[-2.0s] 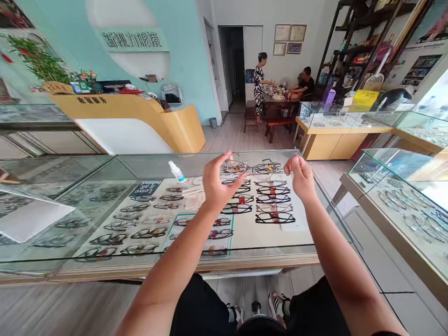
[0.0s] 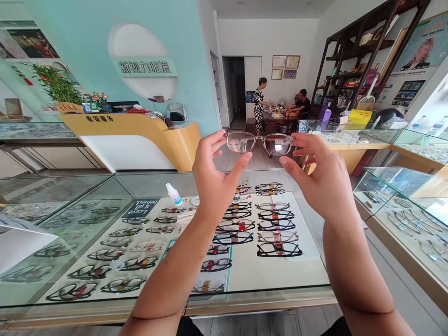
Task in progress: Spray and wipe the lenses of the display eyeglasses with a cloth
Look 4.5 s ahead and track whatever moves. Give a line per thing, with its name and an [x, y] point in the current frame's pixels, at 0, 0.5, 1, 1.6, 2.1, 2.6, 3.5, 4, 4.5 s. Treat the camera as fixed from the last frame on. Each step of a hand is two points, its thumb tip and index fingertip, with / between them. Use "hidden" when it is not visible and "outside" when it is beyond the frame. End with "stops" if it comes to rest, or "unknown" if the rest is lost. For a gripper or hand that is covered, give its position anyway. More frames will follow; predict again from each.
left hand: [251, 154]/[227, 133] [253, 155]/[228, 132] [252, 154]/[228, 132] [254, 156]/[225, 127] [253, 162]/[216, 133] [257, 162]/[222, 134] [252, 157]/[219, 132] [255, 159]/[220, 133] [257, 162]/[222, 134]

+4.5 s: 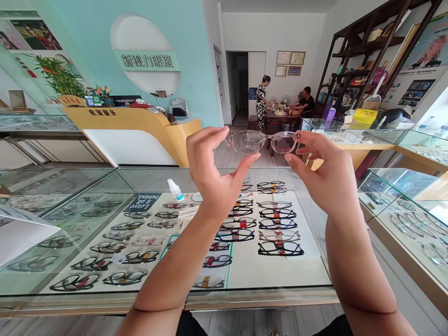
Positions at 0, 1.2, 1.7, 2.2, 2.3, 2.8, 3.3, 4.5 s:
right hand: [289, 156]/[292, 136] [299, 143]/[295, 134] [301, 141]/[296, 136] [303, 142]/[296, 139] [303, 143]/[296, 141] [313, 140]/[301, 131] [314, 132]/[301, 130] [302, 145]/[285, 137]

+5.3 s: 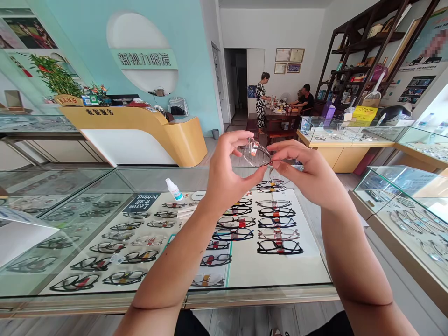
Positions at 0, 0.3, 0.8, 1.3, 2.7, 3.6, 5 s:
clear-framed eyeglasses: [258, 156] [257, 156] [259, 150] [261, 143] [237, 181] stops
dark round eyeglasses with yellow tag: [270, 188] [270, 188] [270, 188] [270, 188] [274, 185] [273, 178] [254, 193]
left hand: [269, 168]/[252, 136] [268, 168]/[251, 135] [256, 158]/[258, 161] [269, 156]/[266, 162] [270, 194]/[269, 194] [271, 178]/[268, 179] [252, 198]/[249, 197]
right hand: [275, 164]/[271, 168] [268, 163]/[267, 169] [268, 159]/[267, 164] [268, 160]/[260, 160] [298, 179]/[298, 182] [296, 175]/[295, 179] [261, 196]/[261, 199]

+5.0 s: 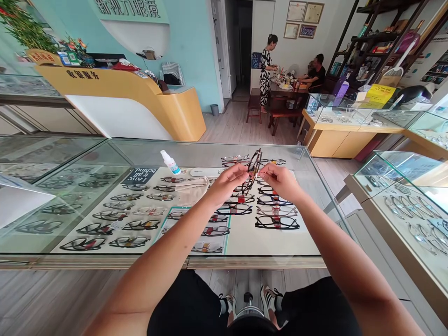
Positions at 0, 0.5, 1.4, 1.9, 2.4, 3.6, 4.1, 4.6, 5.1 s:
dark round eyeglasses with yellow tag: [253, 171] [254, 172] [253, 171] [253, 173] [249, 168] [246, 165] [253, 169] [255, 174] [248, 167]
right hand: [260, 174]/[260, 177] [260, 176]/[259, 179] [256, 179]/[258, 183] [257, 181]/[261, 184] [266, 173]/[269, 176] [278, 166]/[273, 165] [258, 172]/[259, 177] [256, 173]/[260, 179] [263, 170]/[266, 175]

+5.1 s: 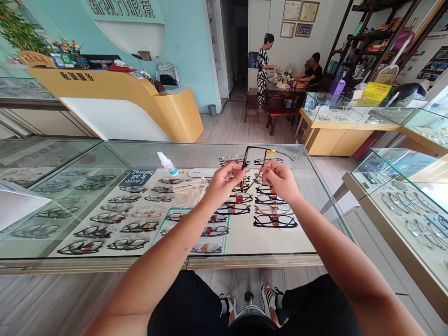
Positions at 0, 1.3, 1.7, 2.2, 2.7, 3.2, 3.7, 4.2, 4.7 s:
dark round eyeglasses with yellow tag: [245, 167] [250, 169] [252, 167] [260, 164] [261, 164] [261, 164] [259, 166] [249, 173] [247, 175]
small white spray bottle: [167, 163] [167, 163] [167, 163] [167, 163] [167, 163] [164, 165] [212, 160] [221, 176] [228, 173]
left hand: [247, 171]/[243, 173] [254, 179]/[247, 178] [253, 179]/[246, 174] [190, 149]/[183, 146] [175, 160]/[144, 156] [176, 164]/[169, 161] [216, 154]/[217, 157] [227, 160]/[231, 180] [234, 165]/[236, 179]
right hand: [260, 170]/[263, 174] [244, 188]/[245, 181] [242, 185]/[244, 180] [256, 174]/[250, 173] [257, 175]/[251, 174] [255, 176]/[252, 175] [254, 175]/[249, 174] [251, 179]/[244, 188] [249, 181]/[242, 189]

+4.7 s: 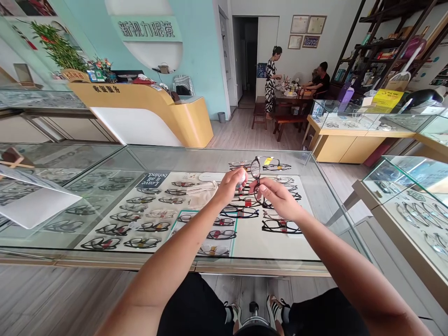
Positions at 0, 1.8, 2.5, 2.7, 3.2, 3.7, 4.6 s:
dark round eyeglasses with yellow tag: [257, 179] [269, 171] [268, 172] [267, 172] [267, 173] [266, 171] [256, 181]
small white spray bottle: [242, 176] hidden [190, 167] stops
cream cleaning cloth: [201, 194] [201, 194] [199, 201] [199, 200] [200, 196] [201, 177] [249, 176]
right hand: [259, 185]/[251, 193] [271, 174]/[261, 180] [269, 175]/[262, 183] [269, 176]/[263, 184] [269, 175]/[262, 182] [268, 175]/[261, 184] [259, 185]/[250, 192]

